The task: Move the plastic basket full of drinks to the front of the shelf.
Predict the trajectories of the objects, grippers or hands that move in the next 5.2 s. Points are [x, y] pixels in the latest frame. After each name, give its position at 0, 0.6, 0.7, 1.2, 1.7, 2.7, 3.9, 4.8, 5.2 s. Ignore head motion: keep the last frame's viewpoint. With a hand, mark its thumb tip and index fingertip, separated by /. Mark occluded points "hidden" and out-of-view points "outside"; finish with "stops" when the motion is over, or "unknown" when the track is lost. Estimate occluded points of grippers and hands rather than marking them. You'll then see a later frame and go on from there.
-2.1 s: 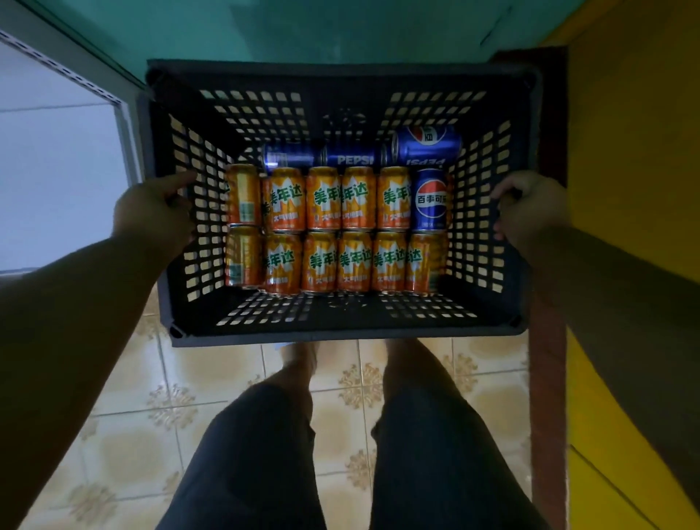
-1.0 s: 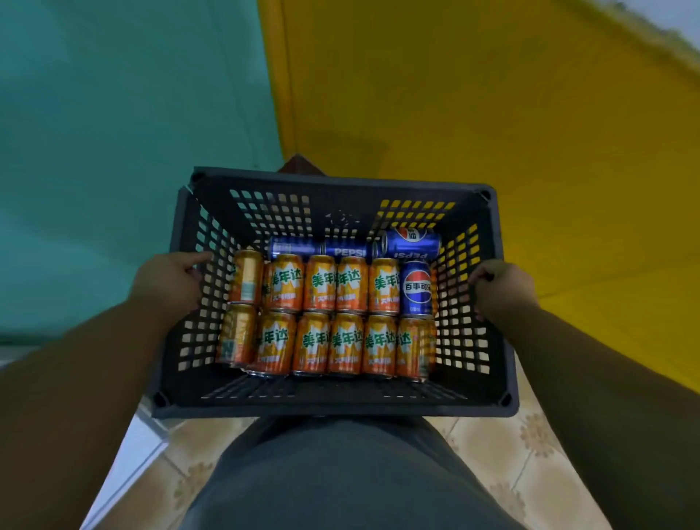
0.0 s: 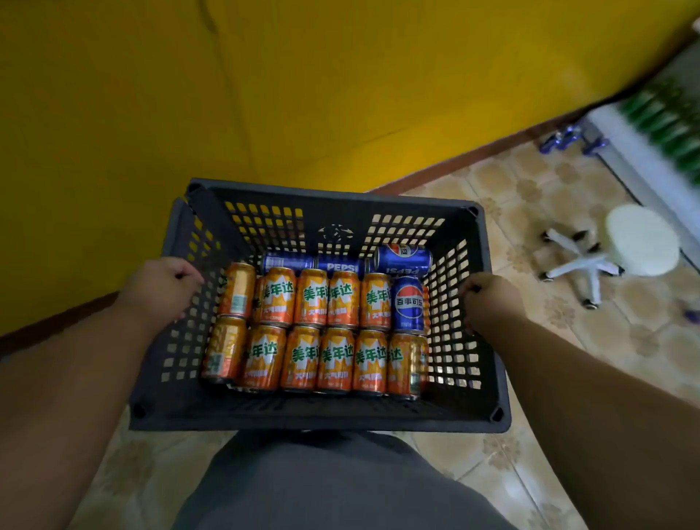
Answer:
black plastic basket: [326, 306] [442, 266] [464, 270] [561, 278] [640, 240] outside outside [694, 210] [682, 211]
left hand: [188, 277]/[197, 289] [365, 173]/[368, 185] [392, 175]/[396, 187] [504, 182]/[502, 190] [611, 148]/[610, 156] outside outside [673, 167]/[676, 171] [662, 169]/[664, 173]
right hand: [472, 294]/[457, 300] [575, 346]/[559, 338] [596, 354]/[579, 345] [691, 366]/[680, 353] outside outside outside outside outside

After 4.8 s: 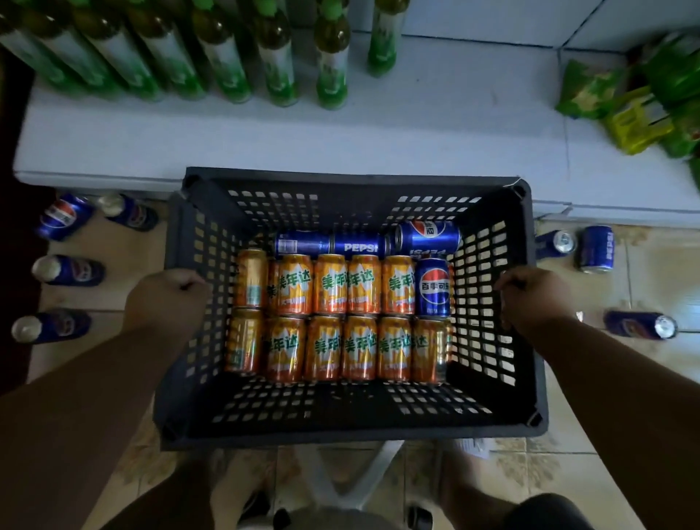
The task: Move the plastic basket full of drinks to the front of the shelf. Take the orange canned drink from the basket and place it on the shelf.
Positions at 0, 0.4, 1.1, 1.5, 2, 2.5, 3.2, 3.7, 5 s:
black plastic basket: [352, 306] [342, 280] [343, 268] [339, 265] [348, 271] stops
orange Mirinda can: [294, 284] [294, 284] [294, 284] [294, 284] [294, 284] [294, 284] [292, 254] [293, 253] hidden
left hand: [202, 281]/[215, 288] [209, 260]/[220, 273] unknown
right hand: [509, 286]/[490, 285] [478, 268]/[467, 270] [472, 254]/[463, 259] [473, 257]/[466, 259] [419, 287]/[439, 272] [331, 313]/[349, 278] [301, 260]/[305, 238] [294, 254]/[308, 229] unknown

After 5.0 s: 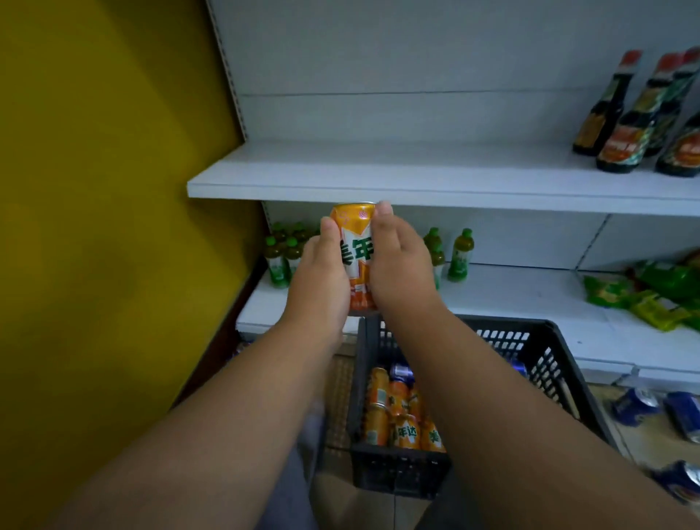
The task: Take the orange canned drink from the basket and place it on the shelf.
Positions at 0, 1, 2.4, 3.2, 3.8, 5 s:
orange Mirinda can: [357, 257] [296, 151] [285, 132] [287, 123] stops
left hand: [325, 218]/[353, 233] [270, 126]/[291, 137] [271, 139]/[272, 126] [272, 140]/[262, 124] [274, 136]/[269, 128] [390, 296]/[405, 272]
right hand: [383, 205]/[359, 242] [285, 141]/[293, 135] [278, 141]/[293, 121] [285, 130]/[294, 119] [281, 135]/[301, 119] [399, 300]/[411, 275]

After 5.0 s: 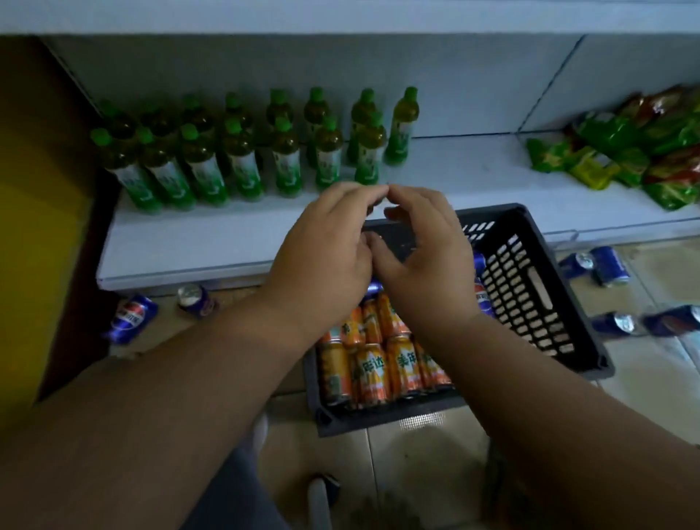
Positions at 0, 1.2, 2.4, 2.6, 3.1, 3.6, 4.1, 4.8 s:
orange Mirinda can: hidden [388, 308] [87, 5] outside outside outside outside outside
left hand: [358, 233]/[380, 184] [380, 263]/[390, 236] outside outside outside outside outside outside
right hand: [372, 236]/[388, 187] [391, 305]/[396, 286] outside outside outside outside outside outside

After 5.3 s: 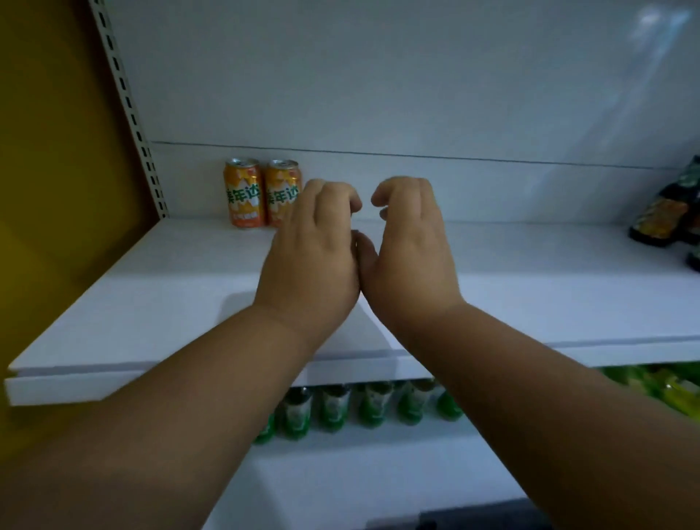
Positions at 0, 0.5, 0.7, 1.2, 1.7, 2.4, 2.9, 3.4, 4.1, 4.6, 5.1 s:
orange Mirinda can: outside outside outside outside outside outside outside [489, 345] [336, 206] [330, 203] [324, 196]
left hand: [342, 234]/[350, 207] outside outside outside outside outside outside [401, 282]/[429, 285] [310, 172]/[328, 190] [297, 212]/[290, 206] [310, 220]/[293, 195]
right hand: [366, 241]/[371, 202] outside outside outside outside outside outside [512, 304]/[441, 313] [323, 213]/[335, 205] [323, 212]/[335, 198] [319, 206]/[333, 190]

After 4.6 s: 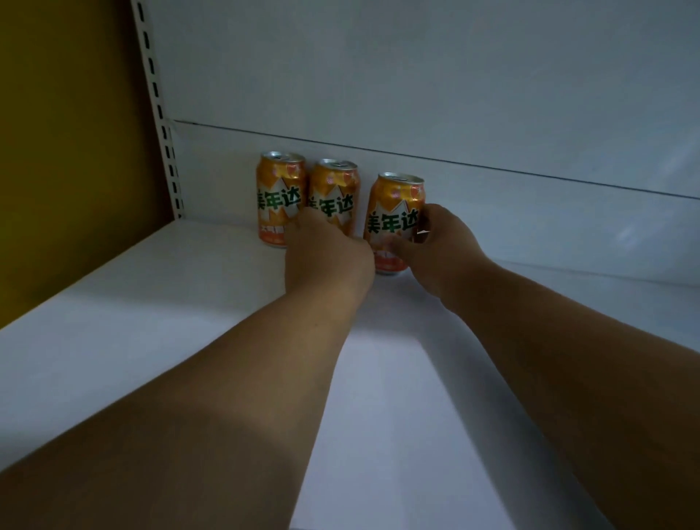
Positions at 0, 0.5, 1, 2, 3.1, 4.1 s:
orange Mirinda can: [394, 223] [384, 213] stops
left hand: [347, 231]/[336, 221] [363, 244]/[343, 206] [364, 235]/[351, 204] unknown
right hand: [381, 234]/[399, 216] [374, 225]/[396, 207] [390, 221]/[413, 196] unknown

